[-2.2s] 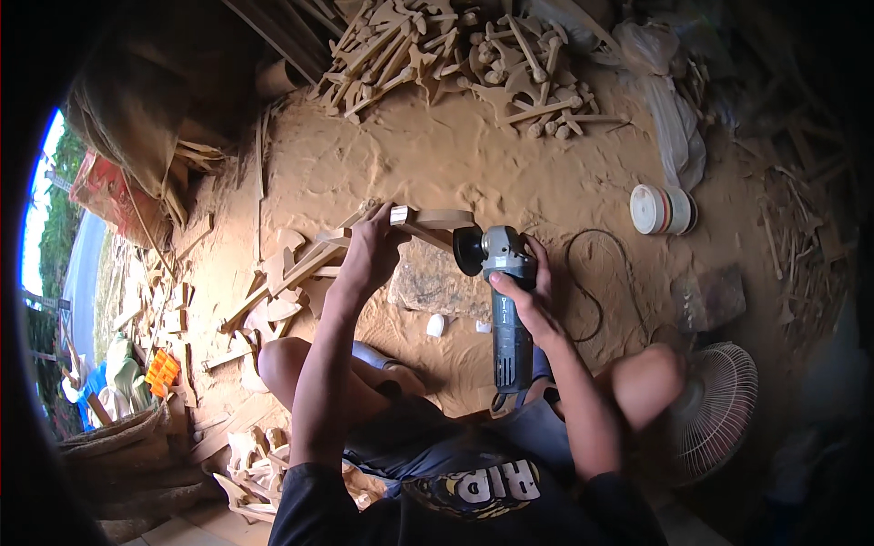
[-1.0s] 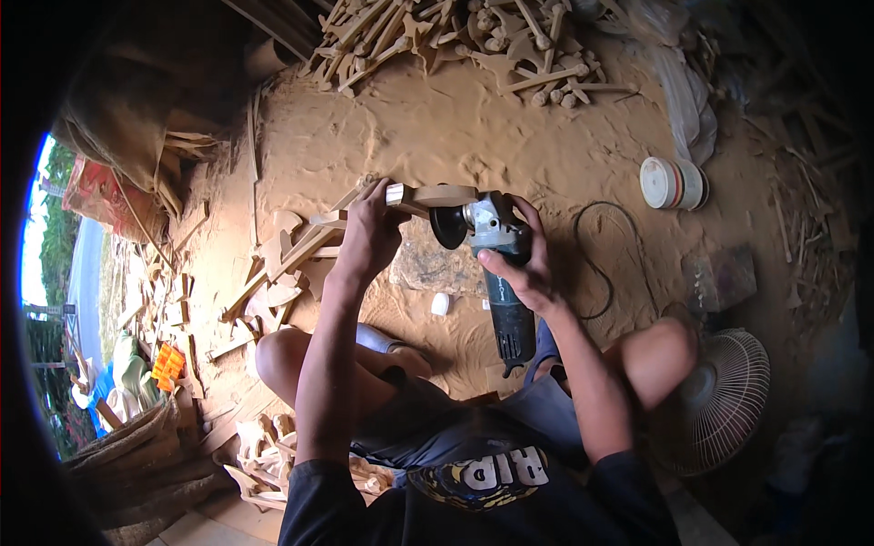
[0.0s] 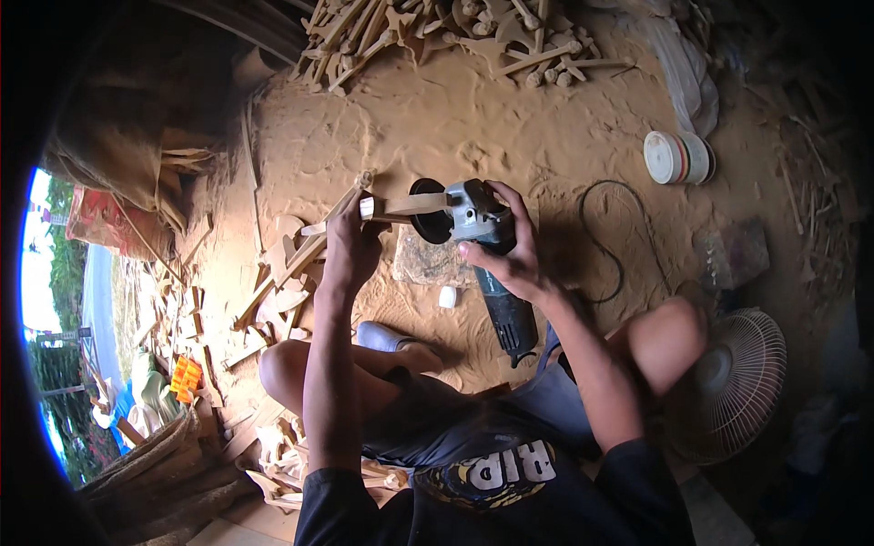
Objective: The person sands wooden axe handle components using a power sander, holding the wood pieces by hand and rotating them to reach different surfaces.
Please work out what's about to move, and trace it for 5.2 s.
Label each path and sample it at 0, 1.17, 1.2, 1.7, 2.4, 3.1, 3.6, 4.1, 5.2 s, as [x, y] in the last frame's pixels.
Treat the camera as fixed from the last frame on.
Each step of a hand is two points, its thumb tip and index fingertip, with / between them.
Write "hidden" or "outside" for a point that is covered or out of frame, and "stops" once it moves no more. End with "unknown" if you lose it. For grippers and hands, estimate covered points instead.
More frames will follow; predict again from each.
wooden axe with carved handle: [402, 210] [362, 212] [354, 218] [329, 278] [417, 219] [405, 209] [418, 208] [396, 215] [410, 202]
angle grinder power sander: [492, 262] [607, 220] [611, 216] [611, 227] [534, 249] [495, 246] [551, 267] [572, 251] [538, 269]
left hand: [381, 215]/[377, 211] [286, 225]/[275, 212] [275, 222]/[263, 209] [258, 249]/[255, 229] [391, 214]/[387, 197] [385, 214]/[382, 203] [376, 208]/[377, 189] [372, 199]/[331, 194] [399, 195]/[355, 177]
right hand: [466, 249]/[487, 187] [585, 199]/[625, 168] [599, 195]/[640, 167] [596, 205]/[637, 172] [512, 242]/[543, 174] [474, 252]/[489, 180] [529, 257]/[559, 215] [553, 236]/[595, 196] [516, 263]/[539, 219]

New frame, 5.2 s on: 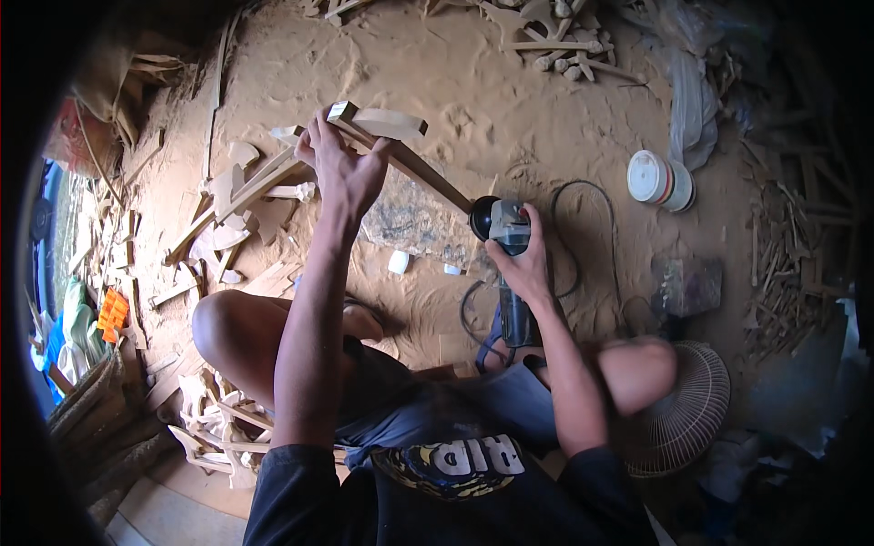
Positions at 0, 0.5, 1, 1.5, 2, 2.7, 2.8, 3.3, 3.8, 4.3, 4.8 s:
wooden axe with carved handle: [397, 154] [404, 158] [401, 156] [399, 154] [410, 153] [412, 163] [414, 166] [385, 183] [369, 201] [369, 197] [354, 218]
angle grinder power sander: [512, 257] [512, 253] [510, 255] [513, 257] [519, 254] [518, 259] [518, 259] [531, 255] [512, 260] [510, 262] [517, 253]
left hand: [387, 143]/[341, 110] [392, 145]/[343, 107] [384, 143]/[339, 107] [386, 139]/[340, 104] [401, 141]/[363, 95] [413, 147]/[371, 92] [410, 146]/[372, 91] [353, 156]/[298, 155] [329, 165]/[286, 170] [333, 165]/[293, 164] [304, 184]/[266, 199]
right hand: [490, 245]/[525, 205] [491, 241]/[531, 200] [491, 246]/[528, 204] [495, 247]/[532, 205] [500, 243]/[540, 203] [499, 245]/[537, 206] [498, 246]/[537, 207] [512, 247]/[553, 205] [492, 252]/[527, 207] [491, 254]/[524, 209] [497, 248]/[530, 203]

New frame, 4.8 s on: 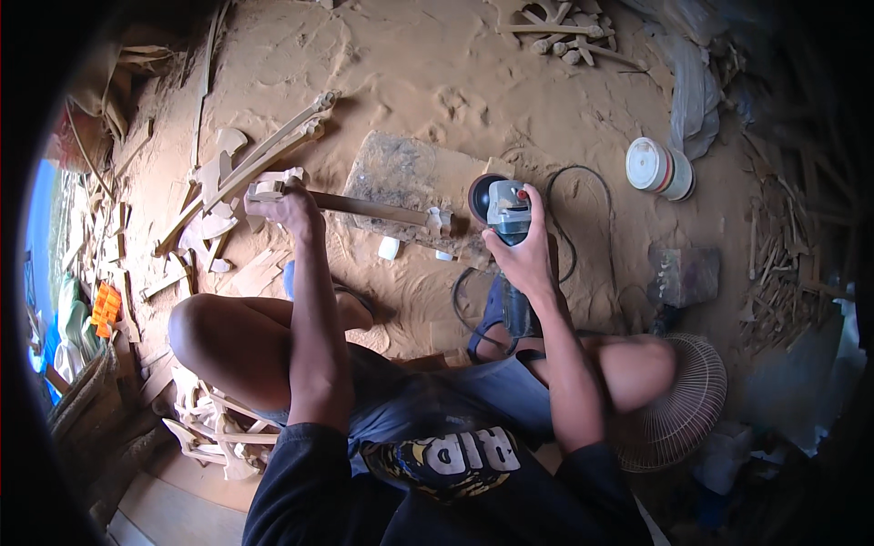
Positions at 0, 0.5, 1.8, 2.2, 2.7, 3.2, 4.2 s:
wooden axe with carved handle: [341, 203] [337, 204] [350, 226] [349, 230] [349, 231] [354, 222] [359, 211]
angle grinder power sander: [511, 240] [489, 254] [516, 241] [481, 250] [477, 240] [493, 249] [493, 255]
left hand: [289, 169]/[251, 186] [283, 175]/[240, 208] [291, 217]/[306, 227] [302, 224]/[311, 224] [306, 225]/[312, 226] [306, 211]/[314, 215] [310, 191]/[314, 202]
right hand: [490, 235]/[526, 188] [466, 250]/[497, 200] [495, 234]/[536, 187] [457, 247]/[487, 194] [457, 240]/[482, 186] [474, 244]/[505, 198] [471, 253]/[508, 209]

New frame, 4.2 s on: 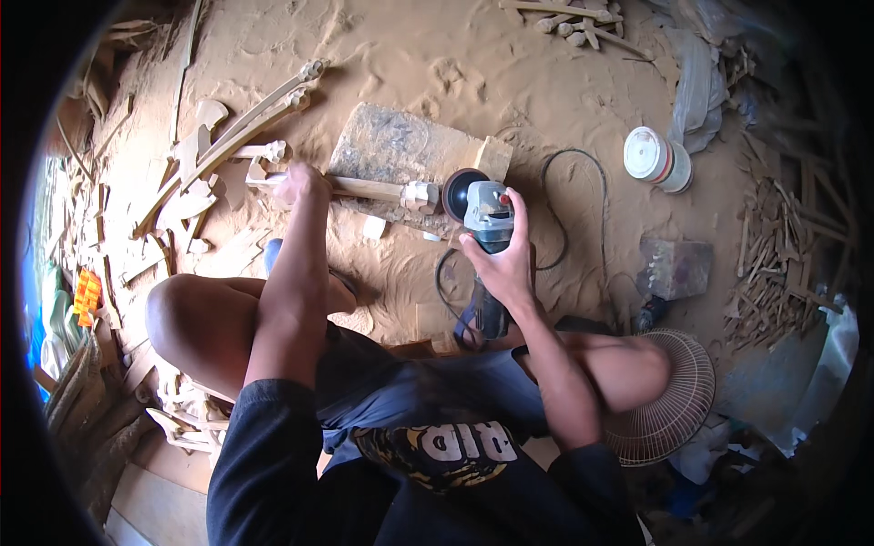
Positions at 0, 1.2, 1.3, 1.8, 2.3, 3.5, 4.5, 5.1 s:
wooden axe with carved handle: [344, 187] [318, 157] [312, 161] [330, 144] [343, 145] [371, 148] [383, 160] [376, 164]
angle grinder power sander: [489, 242] [505, 261] [491, 259] [468, 244] [468, 245] [470, 250] [476, 245] [475, 242]
left hand: [293, 165]/[297, 177] [285, 136]/[304, 149] [275, 140]/[296, 148] [321, 123]/[330, 127] [336, 118]/[345, 126] [372, 137]/[376, 146] [386, 138]/[387, 139] [373, 124]/[386, 150]
right hand: [465, 239]/[507, 193] [483, 253]/[532, 227] [467, 252]/[514, 229] [441, 242]/[498, 207] [445, 242]/[499, 209] [447, 246]/[500, 215] [454, 242]/[506, 213] [451, 238]/[508, 209]

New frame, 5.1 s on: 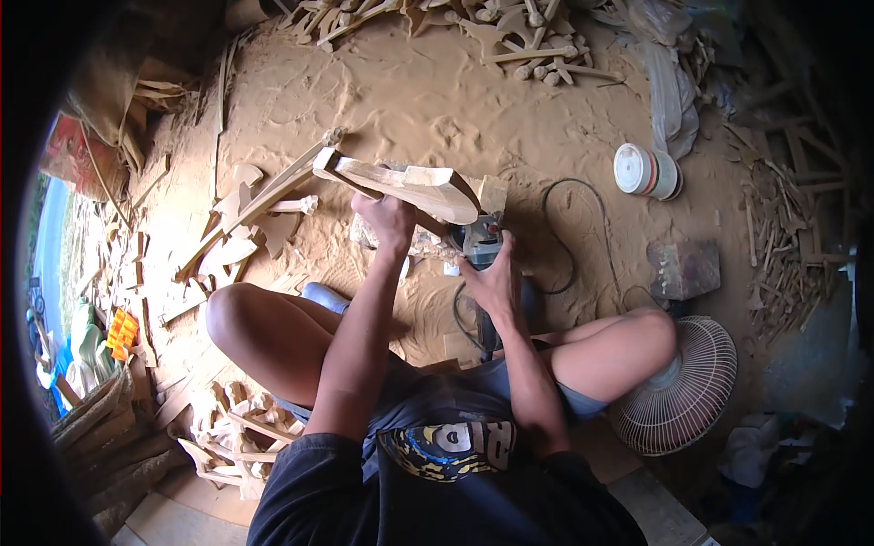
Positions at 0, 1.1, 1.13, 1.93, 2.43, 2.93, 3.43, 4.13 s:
wooden axe with carved handle: [393, 194] [332, 222] [332, 221] [337, 218] [331, 215] [335, 210] [337, 210] [346, 207]
left hand: [388, 164]/[399, 184] [324, 191]/[332, 214] [325, 189]/[333, 213] [316, 192]/[327, 205] [310, 199]/[325, 212] [314, 191]/[334, 208] [317, 194]/[331, 208] [330, 186]/[342, 200]

